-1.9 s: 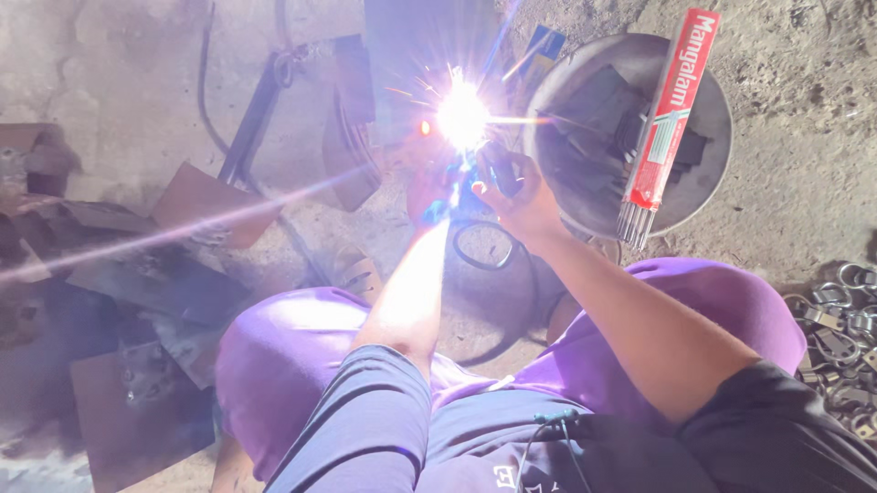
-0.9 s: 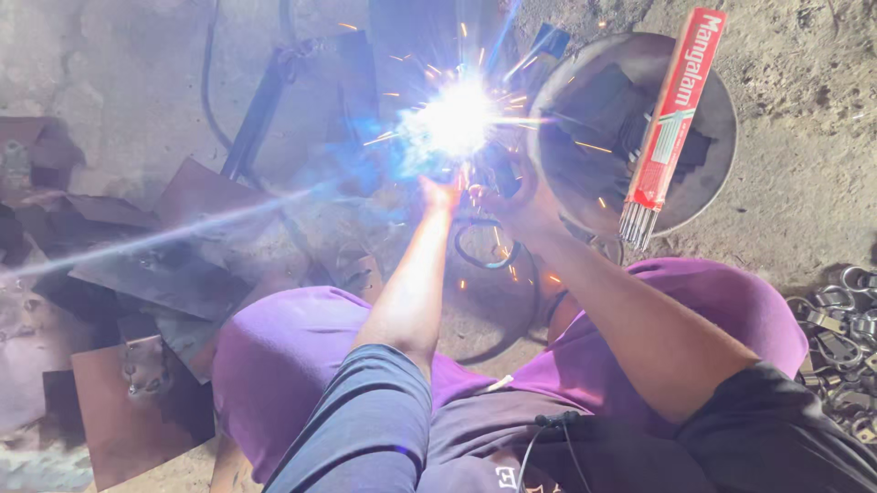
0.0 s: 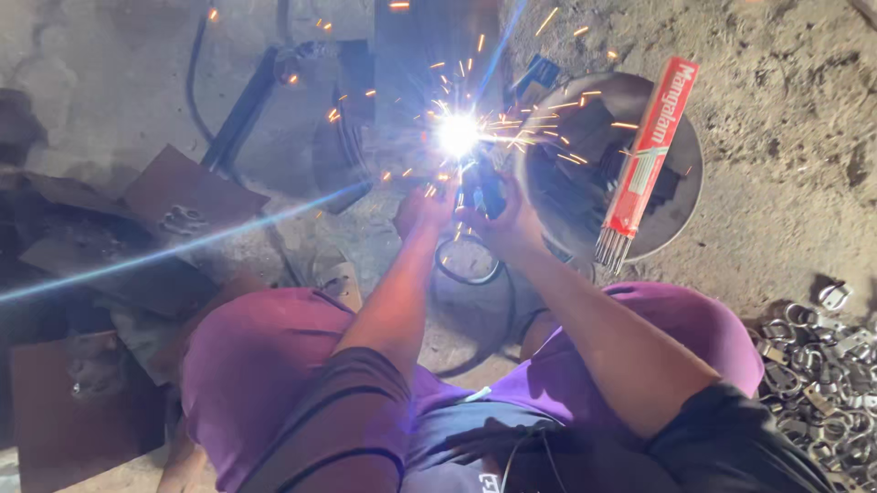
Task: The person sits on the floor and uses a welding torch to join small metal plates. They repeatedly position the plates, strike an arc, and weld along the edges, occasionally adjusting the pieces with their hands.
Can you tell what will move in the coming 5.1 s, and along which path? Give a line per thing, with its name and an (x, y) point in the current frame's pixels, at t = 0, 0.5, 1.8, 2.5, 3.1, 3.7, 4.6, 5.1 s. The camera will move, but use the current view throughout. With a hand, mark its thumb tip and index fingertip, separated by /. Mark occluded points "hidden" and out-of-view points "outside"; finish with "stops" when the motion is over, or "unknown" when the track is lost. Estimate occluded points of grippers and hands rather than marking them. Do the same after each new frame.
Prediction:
black welding electrode holder: (482, 185) (486, 184) (495, 154) (494, 165) (487, 162) (488, 162) (485, 161) (526, 131)
short welding electrode stub: hidden hidden (473, 105) hidden hidden hidden hidden (513, 74)
left hand: (458, 186)/(426, 180) (464, 182)/(428, 185) (462, 193)/(442, 201) (464, 239)/(454, 237) (465, 241)/(455, 239) (460, 242)/(452, 235) (461, 243)/(450, 237) (456, 234)/(441, 231)
right hand: (461, 215)/(501, 170) (463, 212)/(496, 173) (468, 173)/(505, 152) (465, 181)/(501, 151) (464, 186)/(499, 152) (466, 186)/(501, 157) (465, 189)/(504, 160) (518, 160)/(522, 147)

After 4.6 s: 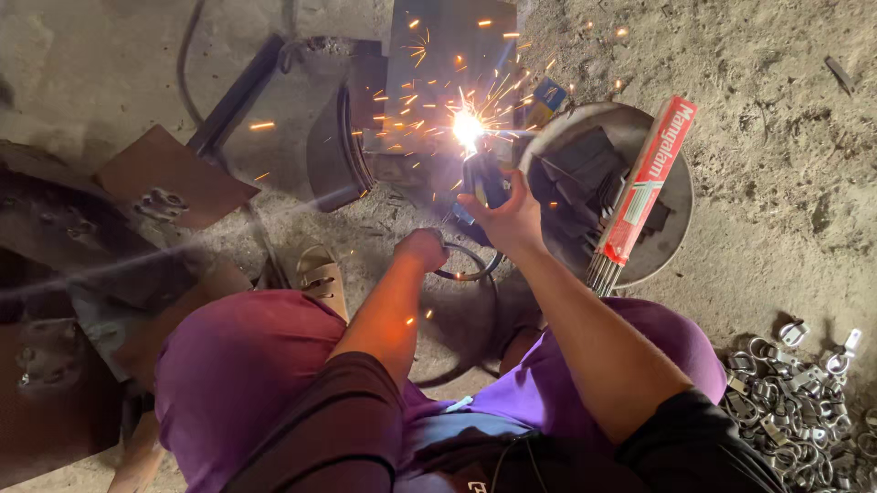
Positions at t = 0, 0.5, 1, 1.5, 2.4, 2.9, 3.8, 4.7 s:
black welding electrode holder: (484, 175) (528, 150) (488, 193) (554, 166) (649, 174) (644, 187) (599, 128) (527, 191)
short welding electrode stub: hidden (521, 93) (525, 99) (529, 107) (691, 94) (660, 83) (607, 64) hidden
left hand: (449, 252)/(437, 245) (444, 242)/(429, 239) (398, 270)/(384, 258) (454, 287)/(444, 274) (537, 268)/(530, 258) (563, 257)/(547, 241) (393, 273)/(394, 261) (438, 233)/(445, 219)
right hand: (461, 201)/(502, 175) (518, 178)/(522, 165) (489, 220)/(506, 183) (530, 206)/(547, 177) (622, 183)/(623, 172) (619, 193)/(622, 182) (568, 156)/(580, 134) (519, 211)/(544, 179)

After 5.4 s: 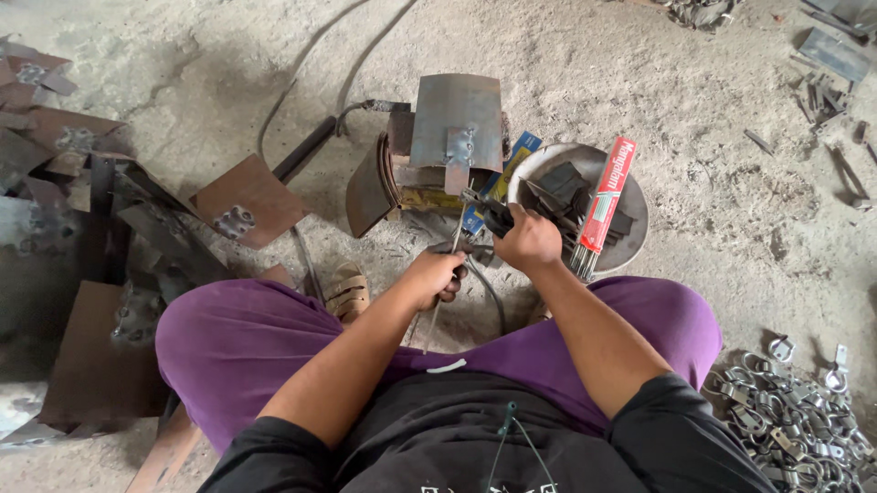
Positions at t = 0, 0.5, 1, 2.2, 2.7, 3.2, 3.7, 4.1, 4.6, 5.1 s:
black welding electrode holder: (493, 215) (514, 195) (520, 196) (490, 243) (550, 214) (484, 248) (470, 234) (452, 239) stops
long welding electrode rod: (451, 260) (442, 238) (448, 231) (405, 181) (519, 156) (468, 181) (454, 174) (437, 173) stops
left hand: (459, 257)/(463, 257) (445, 245)/(448, 243) (443, 241)/(443, 232) (367, 182)/(355, 170) (380, 157)/(369, 146) (403, 120)/(399, 119) (391, 119)/(387, 118) (374, 114)/(369, 108) (368, 114)/(363, 110) (371, 115)/(364, 114)
right hand: (496, 230)/(511, 209) (510, 215)/(525, 205) (513, 217)/(517, 222) (488, 250)/(479, 240) (510, 246)/(551, 211) (476, 275)/(501, 223) (460, 272)/(485, 212) (448, 273)/(458, 216) stops

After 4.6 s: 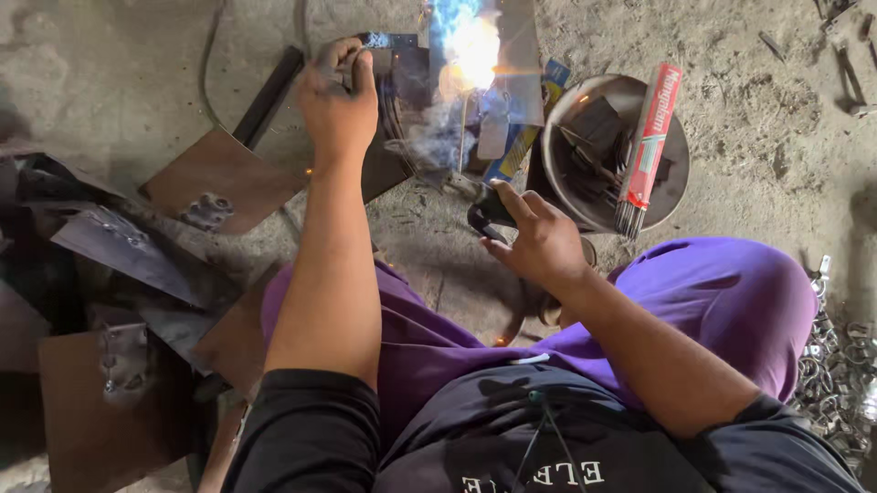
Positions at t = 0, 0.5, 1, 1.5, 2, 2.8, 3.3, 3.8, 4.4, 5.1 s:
black welding electrode holder: (486, 208) (483, 206) (483, 208) (483, 207) (482, 207) (482, 217) (483, 225) stops
long welding electrode rod: (463, 126) (461, 127) (460, 129) (461, 130) (460, 130) (455, 134) (459, 142) stops
right hand: (484, 246)/(498, 180) (483, 247)/(496, 180) (483, 248)/(495, 180) (482, 247)/(494, 182) (482, 248)/(493, 181) (486, 255)/(492, 192) (486, 262)/(491, 195) stops

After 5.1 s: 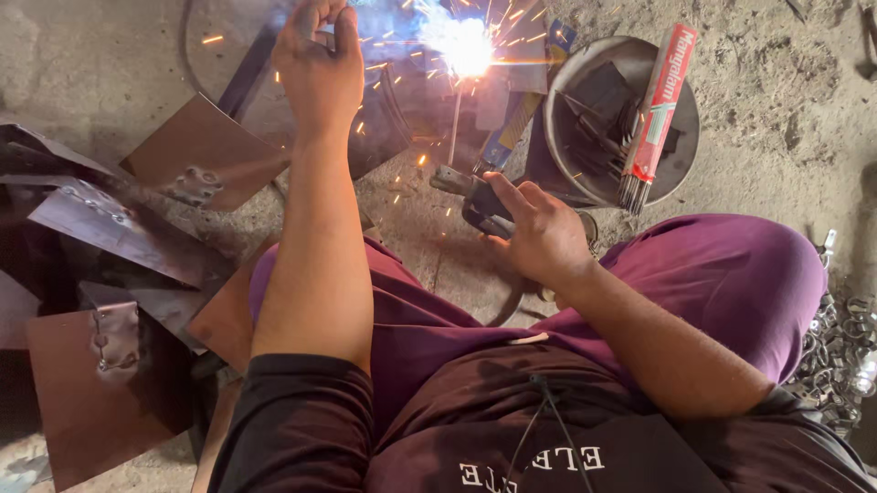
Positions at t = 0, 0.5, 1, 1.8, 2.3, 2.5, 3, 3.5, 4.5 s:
black welding electrode holder: (480, 200) (481, 200) (484, 198) (689, 35) (714, 50) (710, 54) (661, 77) (613, 105) (598, 119)
curved gray steel plate with tab: (485, 36) (485, 36) (485, 36) (485, 36) (489, 17) (504, 22) (487, 51) (502, 42) (502, 42)
long welding electrode rod: (456, 116) (458, 118) (459, 118) outside outside outside (589, 17) (553, 34) (544, 50)
left hand: (347, 6)/(337, 14) (345, 6)/(340, 11) (339, 31)/(334, 24) (446, 149)/(458, 162) (449, 113)/(456, 110) (440, 110)/(444, 112) (368, 79)/(349, 101) (353, 64)/(346, 80) (350, 62)/(332, 61)
right hand: (488, 242)/(488, 173) (484, 244)/(491, 176) (488, 239)/(502, 171) (666, 60)/(682, 22) (687, 76)/(703, 47) (685, 75)/(699, 49) (627, 99)/(653, 69) (575, 131)/(611, 99) (565, 143)/(601, 110)

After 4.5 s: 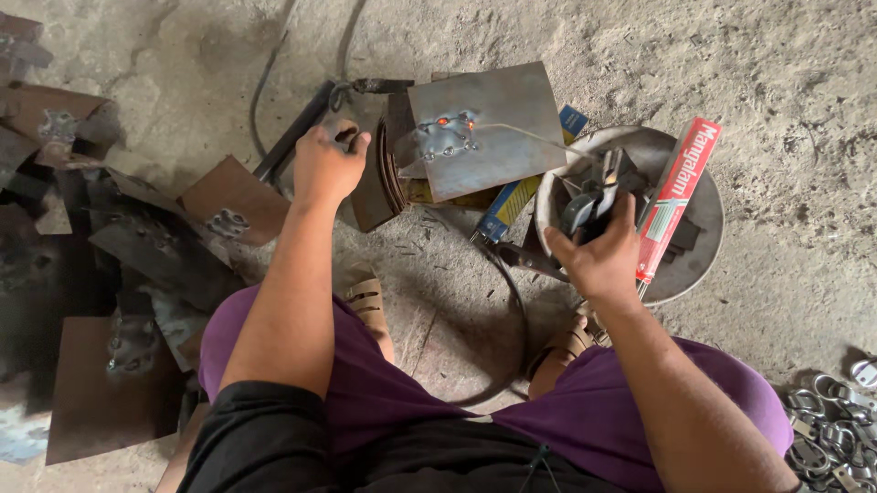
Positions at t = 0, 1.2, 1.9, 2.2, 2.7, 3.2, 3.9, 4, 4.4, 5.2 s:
black welding electrode holder: (592, 208) (574, 223) (580, 220) (580, 219) (581, 219) (581, 218) (583, 218) (583, 218) (644, 200) (679, 212)
long welding electrode rod: (539, 137) (523, 152) (528, 150) (528, 149) (526, 151) (528, 151) (529, 153) (528, 153) (590, 105) (639, 103)
left hand: (365, 134)/(350, 132) (389, 190)/(376, 181) (388, 190)/(375, 175) (387, 189)/(373, 173) (387, 190)/(375, 176) (388, 190)/(375, 177) (387, 192)/(374, 177) (385, 192)/(374, 176) (372, 160)/(361, 163) (412, 139)/(405, 153)
right hand: (553, 228)/(597, 199) (541, 247)/(583, 202) (544, 245)/(582, 213) (544, 245)/(585, 213) (546, 243)/(583, 215) (546, 243)/(581, 210) (546, 243)/(583, 209) (547, 244)/(585, 208) (592, 221)/(641, 187) (667, 204)/(675, 198)

